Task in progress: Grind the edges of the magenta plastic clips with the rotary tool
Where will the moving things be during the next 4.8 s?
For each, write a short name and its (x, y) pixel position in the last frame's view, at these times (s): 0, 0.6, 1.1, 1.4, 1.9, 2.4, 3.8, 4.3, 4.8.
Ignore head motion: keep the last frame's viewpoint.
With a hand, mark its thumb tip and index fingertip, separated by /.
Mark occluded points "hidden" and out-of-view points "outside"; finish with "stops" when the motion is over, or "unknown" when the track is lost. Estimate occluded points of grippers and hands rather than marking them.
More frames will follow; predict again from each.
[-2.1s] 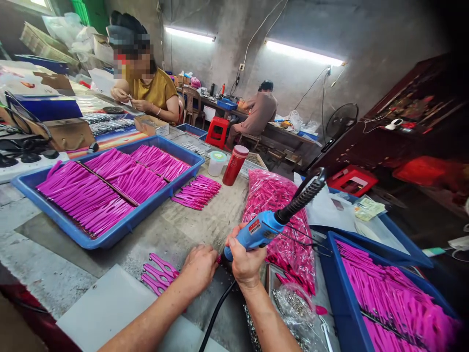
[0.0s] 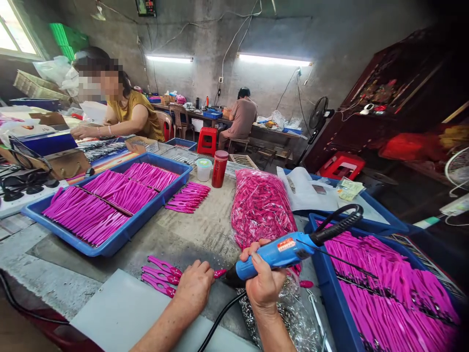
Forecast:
blue corded rotary tool: (277, 253) (285, 258) (283, 258) (275, 250) (255, 239) (245, 234) (296, 263) stops
magenta plastic clip: (218, 274) (216, 271) (218, 270) (218, 270) (216, 273) (217, 272) (215, 262) (221, 260) (224, 262)
left hand: (210, 276)/(210, 284) (209, 273)/(209, 281) (211, 273)/(209, 282) (211, 273)/(209, 282) (211, 273)/(211, 282) (211, 274)/(211, 282) (210, 267)/(215, 270) (219, 261)/(218, 273) (222, 266)/(219, 277)
right hand: (257, 253)/(264, 244) (264, 256)/(271, 247) (264, 256)/(270, 248) (255, 247)/(261, 240) (237, 239)/(245, 232) (225, 237)/(234, 231) (275, 255)/(282, 250) (286, 257)/(289, 253) (286, 256)/(288, 254)

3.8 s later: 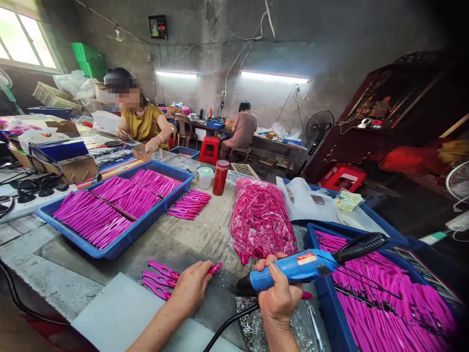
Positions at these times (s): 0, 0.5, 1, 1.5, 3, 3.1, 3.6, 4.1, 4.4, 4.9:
blue corded rotary tool: (292, 270) (298, 273) (296, 270) (296, 271) (295, 271) (294, 271) (293, 271) (290, 267) (286, 265) (263, 255)
magenta plastic clip: (214, 269) (219, 266) (223, 269) (222, 269) (224, 269) (225, 269) (226, 269) (230, 273) (229, 277) (222, 283)
left hand: (209, 273)/(213, 277) (218, 267)/(216, 280) (221, 273)/(218, 283) (220, 272)/(218, 284) (229, 273)/(220, 283) (230, 273)/(220, 283) (233, 273)/(221, 284) (238, 278)/(228, 285) (235, 282)/(226, 289) (226, 290)/(218, 302)
right hand: (272, 261)/(279, 257) (283, 264)/(286, 261) (283, 263)/(286, 262) (283, 262)/(285, 260) (283, 262)/(285, 261) (282, 261)/(285, 260) (281, 261)/(284, 260) (281, 258)/(282, 257) (278, 255)/(278, 255) (254, 255)/(261, 245)

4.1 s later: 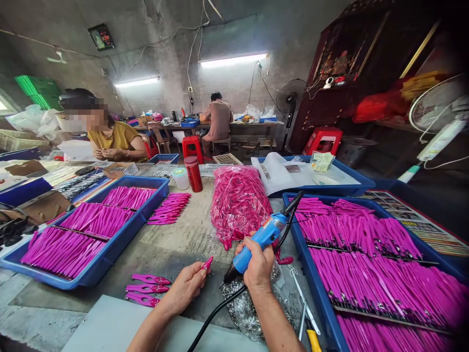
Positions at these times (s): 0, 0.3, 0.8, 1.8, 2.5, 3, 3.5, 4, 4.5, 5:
blue corded rotary tool: (259, 242) (255, 241) (241, 238) (227, 243) (226, 247) stops
magenta plastic clip: (207, 265) (203, 269) (196, 277) (190, 283) (189, 287) (182, 290) (184, 305) (191, 313) stops
slim metal hand file: (303, 322) (303, 322) (303, 322) (303, 322) (296, 328) (306, 325) (212, 336) (210, 332) stops
left hand: (212, 268)/(210, 277) (206, 273)/(205, 281) (198, 283)/(197, 296) (192, 289)/(193, 299) (191, 291)/(192, 301) (186, 294)/(188, 304) (188, 316)/(191, 324) (196, 325)/(201, 332) (197, 321)/(207, 311) (198, 322)/(205, 315)
right hand: (248, 237)/(254, 234) (244, 235)/(249, 234) (232, 241)/(238, 229) (235, 259)/(230, 245) (306, 337)/(291, 315) (290, 336)/(297, 311) outside/(212, 340) outside/(210, 335) outside/(208, 333) outside/(210, 334)

